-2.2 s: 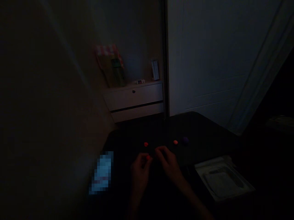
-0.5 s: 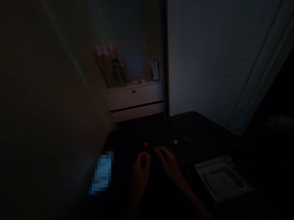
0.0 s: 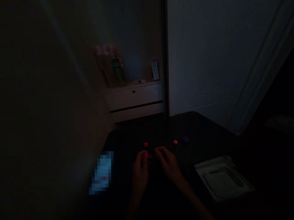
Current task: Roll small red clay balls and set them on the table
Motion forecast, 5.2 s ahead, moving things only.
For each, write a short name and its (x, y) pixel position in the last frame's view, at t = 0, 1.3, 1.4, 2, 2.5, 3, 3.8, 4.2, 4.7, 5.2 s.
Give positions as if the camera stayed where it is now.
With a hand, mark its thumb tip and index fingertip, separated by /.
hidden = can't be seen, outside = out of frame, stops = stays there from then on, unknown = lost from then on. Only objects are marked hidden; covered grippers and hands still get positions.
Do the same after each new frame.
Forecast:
left hand: (146, 153)/(148, 153) (150, 154)/(150, 163) (153, 155)/(151, 160) (150, 155)/(151, 157) (153, 159)/(152, 153) (152, 157)/(154, 154) (153, 159)/(153, 154) (153, 158)/(153, 154) (148, 155)/(149, 152) (144, 154)/(146, 152)

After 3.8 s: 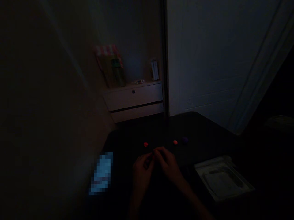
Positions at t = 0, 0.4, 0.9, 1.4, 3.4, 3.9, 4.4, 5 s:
small red clay ball: hidden hidden (156, 152) (155, 153) hidden hidden (153, 159) (153, 159)
left hand: (152, 159)/(153, 154) (153, 158)/(153, 154) (148, 155)/(149, 152) (144, 154)/(146, 153) unknown
right hand: (156, 151)/(153, 152) (156, 151)/(153, 152) (155, 153)/(154, 150) (154, 153)/(153, 150) (132, 192)/(127, 171) (150, 196)/(147, 171) (163, 197)/(156, 170) (178, 203)/(167, 192)

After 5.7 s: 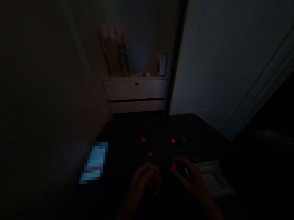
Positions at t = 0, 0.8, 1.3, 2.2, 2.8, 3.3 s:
small red clay ball: (174, 167) (155, 139) (155, 141) (155, 141) hidden hidden
small red clay ball: (150, 155) (149, 138) stops
left hand: (154, 165)/(159, 172) (149, 139)/(151, 138) (150, 141)/(149, 139) (149, 142)/(150, 137) (141, 143)/(144, 141) (145, 144)/(147, 141)
right hand: (171, 168)/(171, 160) (157, 141)/(153, 140) (155, 142)/(154, 140) (155, 142)/(154, 139) (156, 139)/(154, 135) (151, 145)/(148, 139)

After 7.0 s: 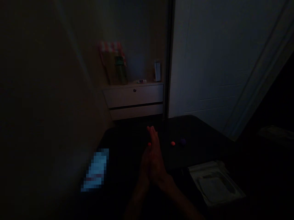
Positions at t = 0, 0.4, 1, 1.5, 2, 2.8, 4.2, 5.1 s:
right hand: (143, 152)/(147, 131) (142, 160)/(139, 151) (144, 153)/(142, 149) (144, 153)/(142, 149) (143, 155)/(140, 150) (143, 157)/(141, 155) (142, 156)/(140, 154) (146, 152)/(143, 152)

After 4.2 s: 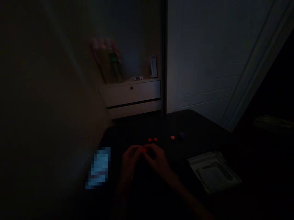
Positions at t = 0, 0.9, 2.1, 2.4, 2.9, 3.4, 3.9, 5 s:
right hand: (144, 151)/(142, 149) (147, 147)/(144, 147) (145, 146)/(143, 146) (146, 147)/(143, 145) (147, 146)/(144, 145) (145, 148)/(143, 146) (145, 150)/(143, 146) (143, 152)/(140, 149)

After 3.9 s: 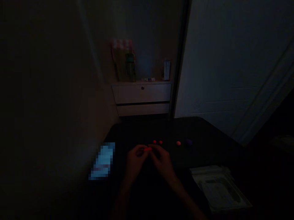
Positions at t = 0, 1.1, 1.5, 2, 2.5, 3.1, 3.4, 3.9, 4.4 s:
small red clay ball: (147, 150) (149, 151) (149, 152) (150, 154) (155, 153) (152, 150) stops
right hand: (150, 151)/(148, 146) (148, 153)/(145, 149) (149, 153)/(146, 151) (150, 154)/(147, 154) (152, 153)/(152, 154) (151, 148)/(148, 147) (151, 148)/(151, 148) (151, 148)/(150, 145) (152, 148)/(151, 148)

